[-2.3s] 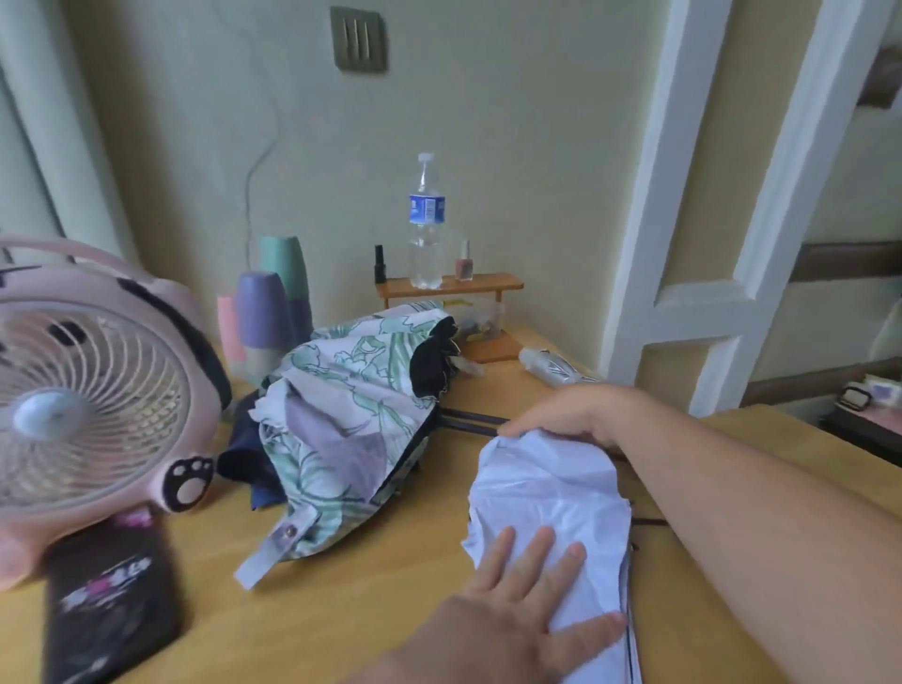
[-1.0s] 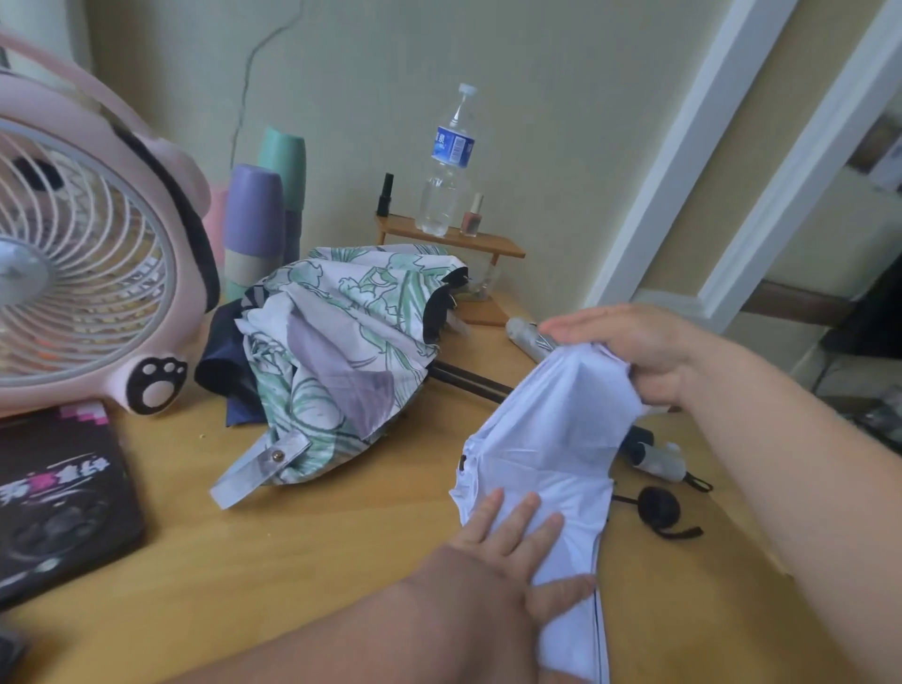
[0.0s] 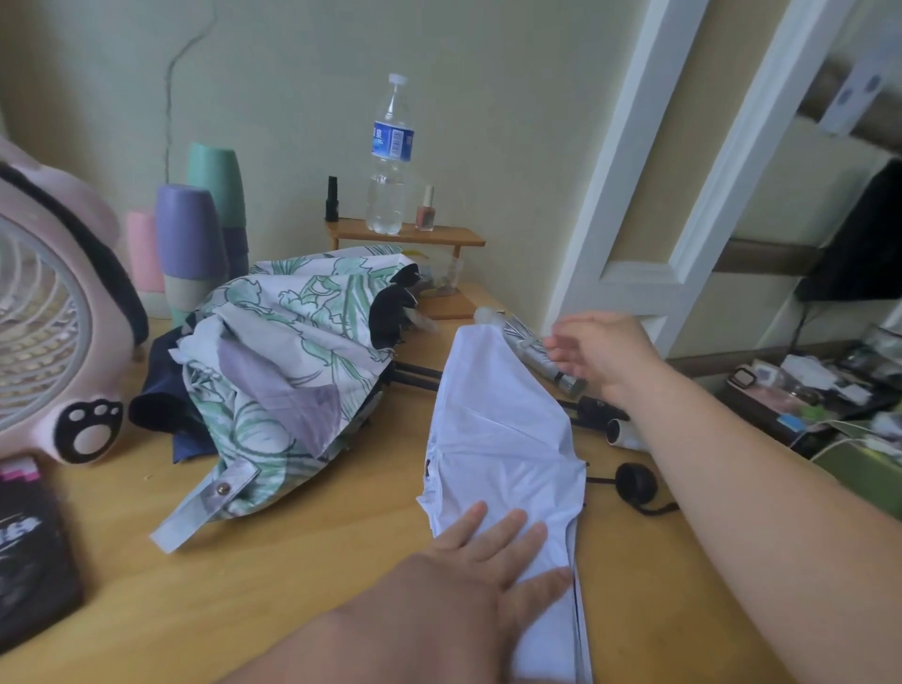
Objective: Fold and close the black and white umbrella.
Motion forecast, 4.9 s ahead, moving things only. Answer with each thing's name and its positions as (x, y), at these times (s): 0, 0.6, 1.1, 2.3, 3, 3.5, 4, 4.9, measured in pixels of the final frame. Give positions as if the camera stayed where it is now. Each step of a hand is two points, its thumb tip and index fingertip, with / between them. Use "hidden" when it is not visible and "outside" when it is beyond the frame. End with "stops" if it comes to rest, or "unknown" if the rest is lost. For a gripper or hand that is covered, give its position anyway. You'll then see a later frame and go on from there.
white umbrella with black lining and round black handle: (503, 472) (519, 487) (529, 481) (504, 478) (484, 479) (484, 498) (490, 484) (493, 473)
left hand: (565, 640)/(590, 545) (555, 533)/(532, 438) (559, 527)/(543, 446) (471, 459)/(501, 459) (485, 463)/(494, 452) (491, 472)/(504, 453) (493, 364)/(485, 364) (490, 334)/(480, 336)
right hand: (555, 330)/(558, 323) (610, 452)/(598, 447) (599, 503)/(604, 459) (528, 499)/(526, 504) (526, 510)/(505, 484) (535, 545)/(512, 515) (537, 543)/(519, 502) (532, 542)/(513, 504)

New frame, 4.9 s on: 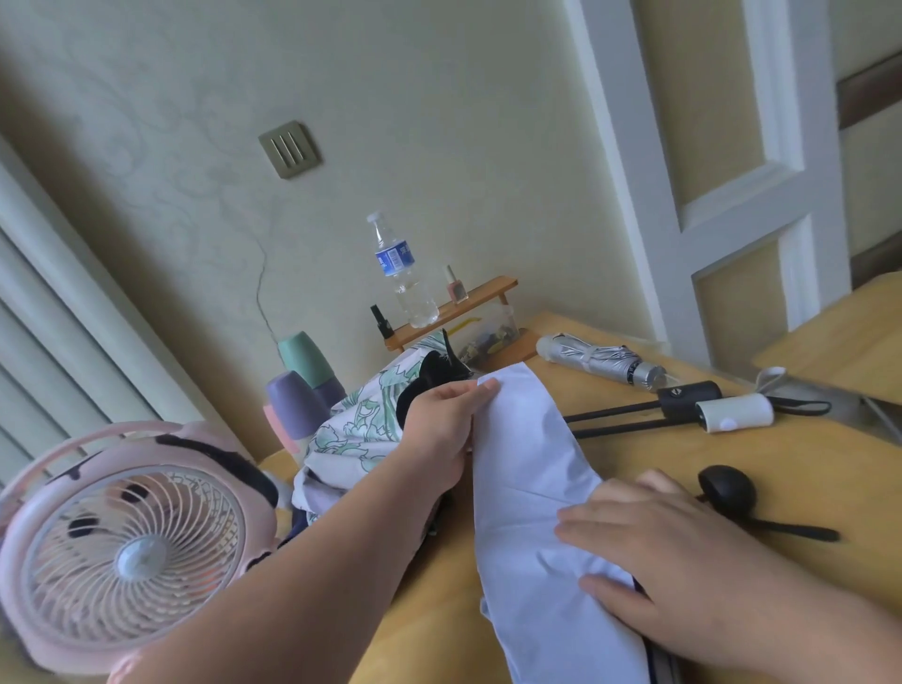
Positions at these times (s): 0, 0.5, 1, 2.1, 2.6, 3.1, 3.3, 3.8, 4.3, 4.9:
white umbrella with black lining and round black handle: (543, 522) (541, 523) (541, 525) (578, 587) (581, 610) (572, 618) (566, 621) (588, 629) (541, 612) (552, 618)
left hand: (502, 385)/(497, 390) (493, 396)/(479, 383) (507, 387)/(504, 382) (571, 665)/(590, 678) outside outside outside/(590, 658) (567, 658)/(551, 599) (527, 624)/(493, 594) outside/(543, 544)
right hand: (584, 588)/(564, 551) (589, 588)/(566, 550) (591, 591)/(568, 553) (634, 544)/(598, 491) (644, 521)/(599, 506) (563, 584)/(569, 531) (543, 633)/(568, 565) (551, 651)/(589, 580) (563, 641)/(544, 572) (583, 661)/(544, 610)

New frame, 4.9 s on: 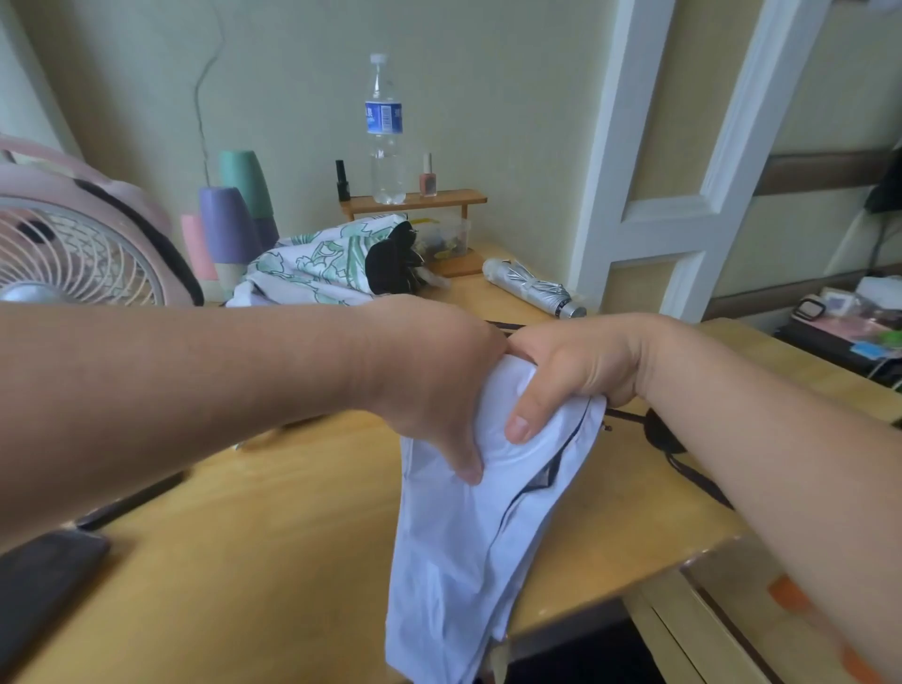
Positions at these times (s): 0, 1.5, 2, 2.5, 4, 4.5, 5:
white umbrella with black lining and round black handle: (493, 423) (451, 384) (476, 403) (497, 411) (461, 426) (450, 444) (457, 441)
right hand: (515, 446)/(477, 426) (447, 431)/(473, 401) (476, 454)/(491, 429) (521, 463)/(528, 445) (463, 375)/(481, 395) (472, 396)/(472, 407) (465, 398)/(447, 410)

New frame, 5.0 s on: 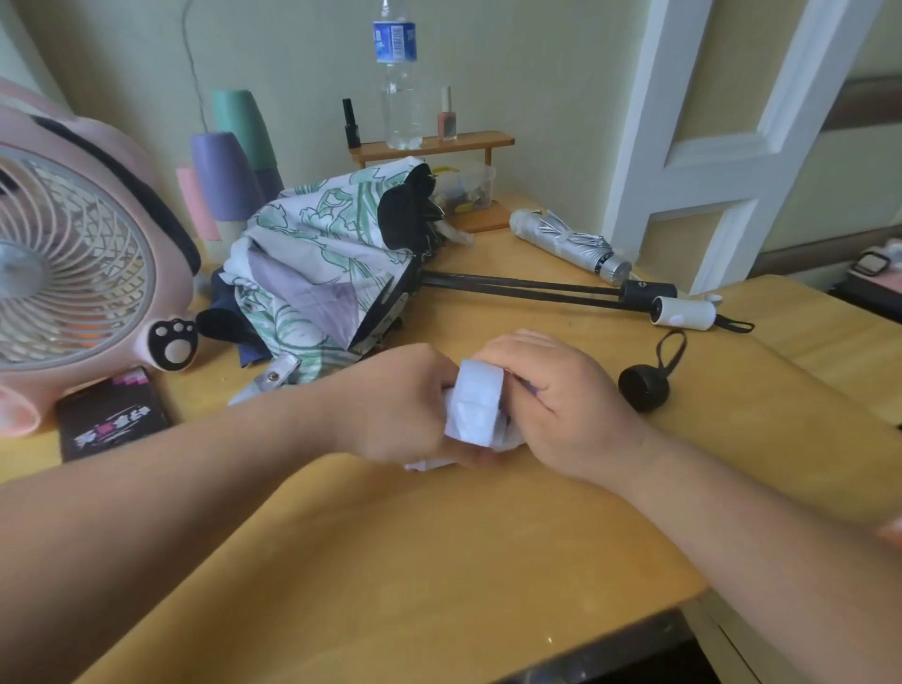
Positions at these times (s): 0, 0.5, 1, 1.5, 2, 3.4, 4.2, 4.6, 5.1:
white umbrella with black lining and round black handle: (490, 420) (477, 418) (482, 395) (491, 394) (487, 394) (489, 381) (513, 376) (496, 350) (435, 320)
left hand: (491, 467)/(448, 442) (492, 429)/(480, 407) (465, 360)/(456, 362) (475, 365)/(465, 369) (469, 360)/(474, 347) (481, 394)/(483, 371) (486, 394)/(493, 380) (524, 420)/(500, 319) (529, 267)/(497, 271)
right hand: (499, 370)/(477, 384) (499, 367)/(476, 370) (482, 341)/(470, 343) (494, 359)/(481, 362) (497, 365)/(484, 361) (489, 386)/(492, 384) (572, 353)/(576, 330) (600, 347)/(596, 296) (394, 117)/(422, 148)

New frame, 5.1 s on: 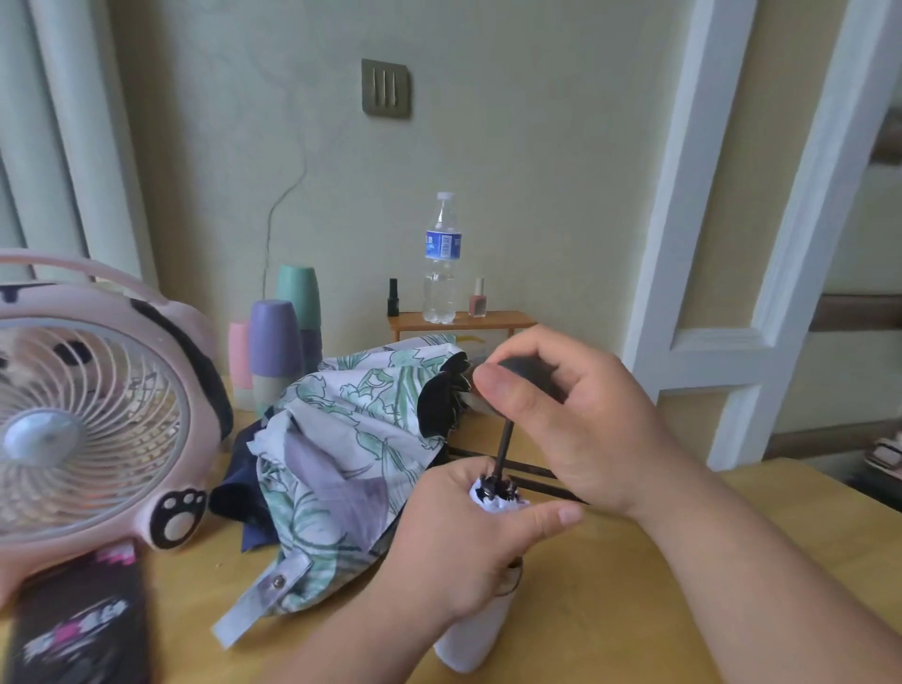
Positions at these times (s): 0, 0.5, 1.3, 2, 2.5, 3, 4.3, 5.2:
white umbrella with black lining and round black handle: (486, 571) (479, 563) (479, 557) (475, 556) (475, 548) (497, 503) (440, 433) (564, 409)
left hand: (588, 517)/(544, 499) (552, 510)/(503, 513) (509, 486)/(494, 522) (507, 493)/(509, 507) (522, 514)/(523, 518) (492, 557)/(474, 481) (475, 402)/(484, 452) (521, 543)/(520, 544)
right hand: (473, 377)/(486, 388) (494, 349)/(459, 368) (452, 437)/(463, 418) (472, 436)/(466, 423) (463, 442)/(472, 433) (539, 434)/(559, 438) (465, 425)/(460, 456) (581, 419)/(596, 379)

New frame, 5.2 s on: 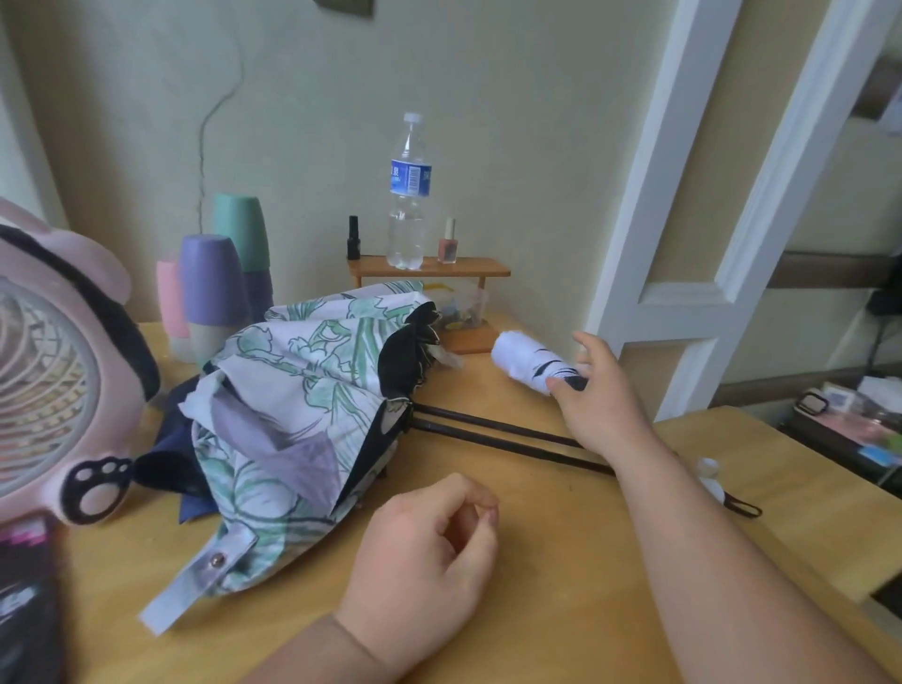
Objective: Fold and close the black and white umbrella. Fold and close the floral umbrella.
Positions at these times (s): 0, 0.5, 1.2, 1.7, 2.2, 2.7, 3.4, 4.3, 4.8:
white umbrella with black lining and round black handle: (536, 364) (527, 387) (527, 387) (527, 387) hidden hidden hidden hidden hidden
green floral umbrella with white handle: (307, 412) (307, 412) (305, 406) (496, 569) (661, 459) (572, 395) (472, 442) (590, 631) (534, 467)
left hand: (492, 513)/(491, 514) (497, 521)/(496, 523) (510, 556)/(512, 543) (565, 272)/(559, 261) (565, 262)/(572, 288) outside (467, 30)/(558, 202) (303, 282)/(316, 317) (427, 423)/(435, 367)
right hand: (555, 377)/(572, 334) (494, 456)/(508, 452) (569, 395)/(583, 415) (572, 215)/(632, 146) outside outside (458, 232)/(454, 233) (580, 308)/(617, 308) (604, 329)/(602, 343)

